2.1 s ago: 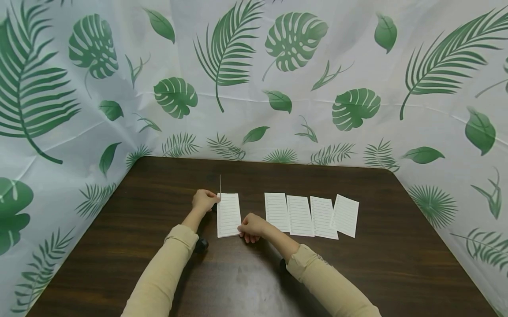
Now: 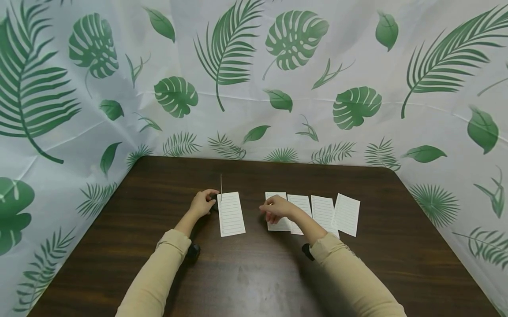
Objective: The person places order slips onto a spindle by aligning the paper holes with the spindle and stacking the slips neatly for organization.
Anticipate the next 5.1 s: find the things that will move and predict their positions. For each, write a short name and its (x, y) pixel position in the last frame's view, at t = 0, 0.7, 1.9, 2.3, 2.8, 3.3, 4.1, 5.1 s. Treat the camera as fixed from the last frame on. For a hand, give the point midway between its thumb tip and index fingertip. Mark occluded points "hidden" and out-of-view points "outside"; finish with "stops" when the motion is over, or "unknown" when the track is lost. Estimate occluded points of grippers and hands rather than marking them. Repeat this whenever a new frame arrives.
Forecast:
white lined order slip: (278, 213) (278, 213) (275, 211) (274, 212) (272, 214) (271, 213) (270, 201) (270, 209)
right hand: (269, 211) (283, 202) (285, 210) (283, 210) (278, 212) (278, 205) (289, 196) (287, 211)

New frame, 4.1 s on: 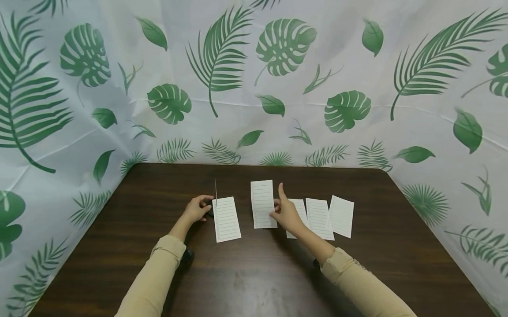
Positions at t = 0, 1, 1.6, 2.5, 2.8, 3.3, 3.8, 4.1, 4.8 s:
white lined order slip: (264, 204) (264, 212) (258, 207) (251, 212) (247, 215) (241, 210) (233, 193) (228, 188) (226, 191)
left hand: (220, 202) (220, 202) (218, 200) (238, 205) (243, 206) (237, 199) (229, 175) (222, 170) (223, 176)
right hand: (283, 199) (281, 214) (276, 209) (268, 213) (266, 217) (263, 223) (255, 209) (249, 204) (245, 206)

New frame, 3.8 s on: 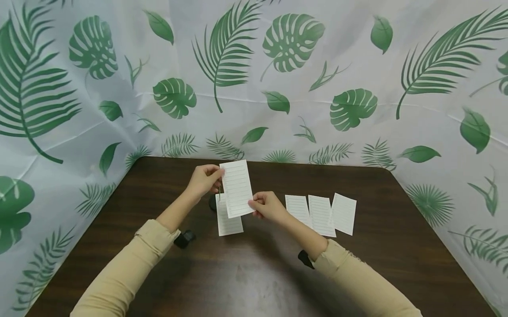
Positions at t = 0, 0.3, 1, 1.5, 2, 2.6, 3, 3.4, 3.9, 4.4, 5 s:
white lined order slip: (237, 188) (232, 184) (230, 187) (228, 186) (227, 186) (228, 186) (227, 188) (228, 193) (229, 201) (228, 208) (229, 212)
left hand: (233, 171) (227, 166) (227, 172) (226, 171) (226, 171) (226, 171) (225, 171) (225, 177) (226, 185) (226, 191) (226, 195)
right hand: (258, 205) (253, 200) (248, 202) (246, 201) (247, 200) (247, 202) (246, 203) (249, 207) (249, 217) (249, 222) (252, 226)

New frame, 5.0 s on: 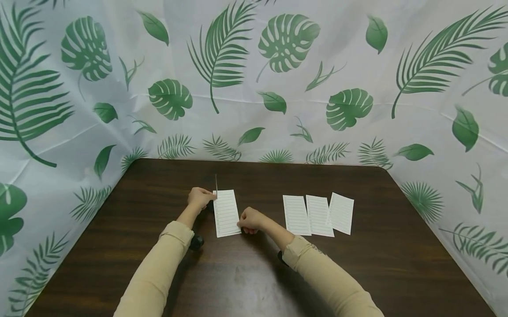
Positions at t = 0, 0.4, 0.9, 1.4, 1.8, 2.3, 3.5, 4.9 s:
right hand: (250, 227) (250, 228) (250, 229) (250, 229) (250, 231) (251, 231) (289, 212) (346, 206)

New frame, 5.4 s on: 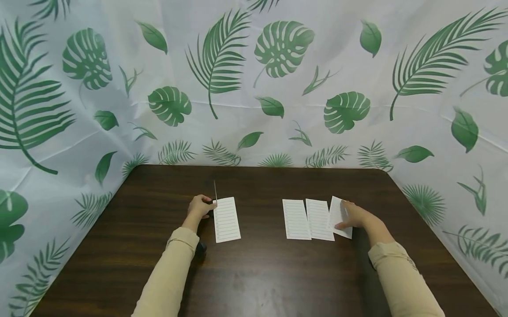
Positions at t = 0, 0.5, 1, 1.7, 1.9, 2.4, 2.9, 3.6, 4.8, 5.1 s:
white lined order slip: (340, 217) (341, 217) (339, 218) (345, 205) (343, 205) (341, 199) (330, 192) (301, 194) (260, 210) (255, 211)
left hand: (222, 203) (222, 203) (223, 202) (222, 203) (222, 203) (222, 203) (222, 202) (218, 199) (255, 203) (252, 202)
right hand: (347, 214) (350, 214) (347, 210) (365, 205) (361, 208) (359, 210) (348, 205) (320, 205) (283, 217) (277, 223)

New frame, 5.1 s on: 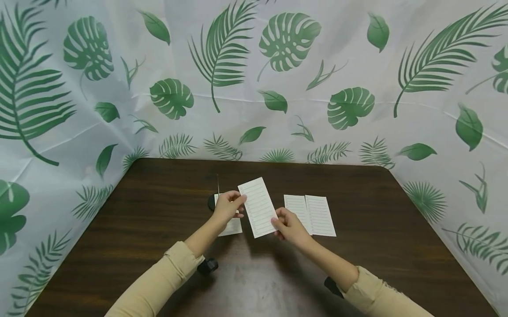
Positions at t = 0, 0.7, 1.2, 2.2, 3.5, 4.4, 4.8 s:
white lined order slip: (259, 207) (248, 194) (239, 189) (228, 182) (228, 186) stops
left hand: (255, 197) (241, 177) (230, 169) (225, 168) stops
right hand: (280, 219) (269, 210) (260, 204) (245, 197) (246, 200) stops

